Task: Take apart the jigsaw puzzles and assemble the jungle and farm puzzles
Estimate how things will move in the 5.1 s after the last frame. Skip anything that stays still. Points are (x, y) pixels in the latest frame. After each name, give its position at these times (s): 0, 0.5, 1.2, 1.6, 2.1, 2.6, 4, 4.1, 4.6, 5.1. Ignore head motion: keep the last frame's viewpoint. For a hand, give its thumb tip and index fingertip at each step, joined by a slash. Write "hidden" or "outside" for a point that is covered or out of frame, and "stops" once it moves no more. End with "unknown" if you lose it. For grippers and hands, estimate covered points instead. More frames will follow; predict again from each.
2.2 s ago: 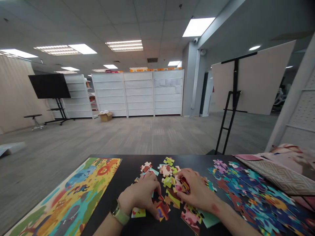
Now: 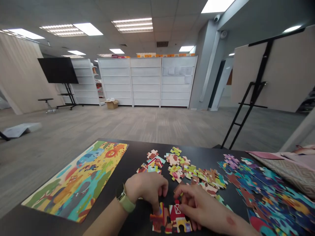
orange and brown barn puzzle piece: (160, 219) (162, 222) (153, 234) (153, 234) (152, 233) (154, 231) outside outside outside outside
red barn window puzzle piece: (179, 216) (150, 204) (138, 225) (138, 225) (139, 220) (140, 218) (142, 207) stops
left hand: (158, 221)/(162, 200) (153, 204)/(156, 198) outside/(149, 227) outside/(152, 232) outside/(148, 231) outside/(142, 218) outside/(144, 234) outside/(144, 226) (123, 235)/(140, 205) (125, 235)/(137, 201)
right hand: (178, 209)/(174, 204) (175, 229)/(173, 213) outside outside outside outside/(151, 227) outside outside outside outside

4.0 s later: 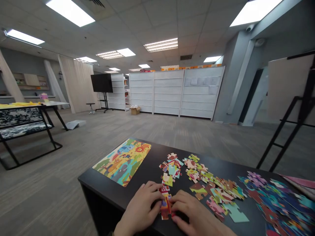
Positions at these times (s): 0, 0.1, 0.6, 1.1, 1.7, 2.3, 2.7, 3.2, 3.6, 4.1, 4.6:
orange and brown barn puzzle piece: (166, 206) (166, 206) (166, 208) (167, 208) (168, 214) (165, 208) (168, 207) (180, 202) stops
red barn window puzzle piece: (165, 191) (164, 191) (164, 192) (164, 192) (165, 194) (161, 188) (161, 186) (150, 178) stops
purple and yellow barn puzzle piece: hidden hidden hidden hidden hidden hidden hidden (166, 167) (166, 165) (164, 168) (163, 174)
left hand: (158, 204)/(167, 203) (157, 205)/(168, 198) (153, 200)/(165, 186) (154, 201)/(163, 182) (164, 194)/(166, 186) (162, 190)/(163, 190) (163, 188)/(157, 187) (151, 177)/(148, 177) (171, 169)/(172, 163) (164, 171)/(165, 167) (164, 170)/(164, 165)
right hand: (177, 219)/(170, 217) (177, 219)/(171, 215) (180, 220)/(171, 209) (178, 221)/(169, 206) (180, 231)/(174, 211) (180, 219)/(169, 209) (175, 207)/(175, 203) (182, 194)/(179, 192) (186, 193)/(185, 198) (187, 193)/(186, 197) (188, 192)/(186, 193)

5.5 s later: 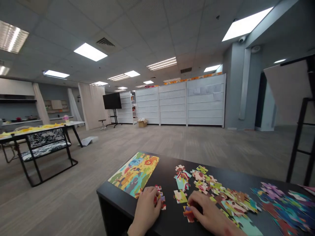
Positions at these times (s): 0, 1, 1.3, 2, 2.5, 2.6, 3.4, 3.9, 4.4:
orange and brown barn puzzle piece: (190, 212) (188, 216) (188, 216) (184, 220) (180, 221) (181, 220) (180, 222) (184, 223) (184, 223)
red barn window puzzle piece: (157, 189) (166, 201) (166, 201) (168, 201) (169, 202) stops
purple and yellow barn puzzle piece: (161, 202) (167, 216) (167, 216) (170, 216) (170, 218) (171, 217) (172, 220) stops
lime green and white puzzle piece: (180, 196) (180, 196) (180, 196) (180, 196) (180, 196) (180, 196) (180, 196) (179, 196) (192, 207)
left hand: (160, 199)/(161, 199) (165, 214)/(168, 213) (166, 218)/(168, 211) (168, 223)/(173, 215) (170, 227)/(176, 215) (170, 227)/(178, 219) (170, 227)/(176, 218) (170, 226)/(174, 207) (174, 225)/(173, 202)
right hand: (191, 206)/(191, 210) (193, 223)/(185, 210) (193, 223)/(186, 210) (189, 227)/(183, 219) (186, 227)/(178, 221) (186, 227)/(178, 222) (186, 231)/(178, 229) (189, 210)/(181, 203) (195, 214)/(186, 194)

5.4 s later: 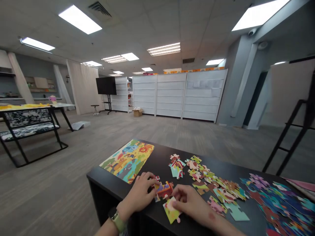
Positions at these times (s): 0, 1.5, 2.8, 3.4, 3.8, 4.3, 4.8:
lime green and white puzzle piece: (172, 210) (158, 200) stops
red and teal striped puzzle piece: hidden hidden (170, 166) (170, 165) (168, 169) (161, 178) (162, 181)
left hand: (156, 191)/(161, 188) (157, 205)/(157, 198) (152, 205)/(160, 185) (154, 207)/(159, 194) (157, 206)/(158, 190) (160, 210)/(165, 184) (155, 205)/(164, 185)
right hand: (171, 203)/(174, 201) (178, 180)/(175, 169) (178, 181)/(176, 176) (179, 170)/(172, 166) (170, 170)/(168, 169) (168, 180)/(164, 179) (168, 181)/(165, 180)

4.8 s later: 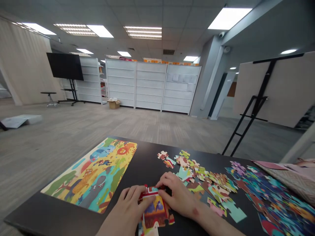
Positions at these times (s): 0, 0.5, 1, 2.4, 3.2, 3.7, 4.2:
red and teal striped puzzle piece: (152, 193) (158, 193) stops
barn roof puzzle piece with hay: (169, 163) (170, 162) (166, 172) (155, 176) (159, 183) stops
left hand: (145, 232)/(155, 198) (139, 219)/(156, 204) (141, 225)/(155, 204) (144, 229)/(146, 202) unknown
right hand: (161, 190)/(156, 190) (171, 175)/(167, 164) (170, 179)/(167, 169) (160, 175)/(153, 169) (172, 159)/(163, 156) (171, 162)/(165, 154) (185, 171)/(182, 165)

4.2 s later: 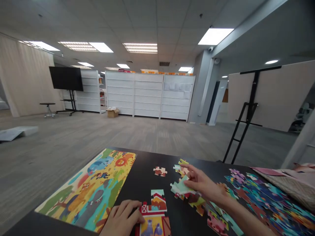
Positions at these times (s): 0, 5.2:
pale blue puzzle piece with red edge: (181, 187) (158, 190)
right hand: (183, 182)/(180, 175) (213, 196)/(210, 186)

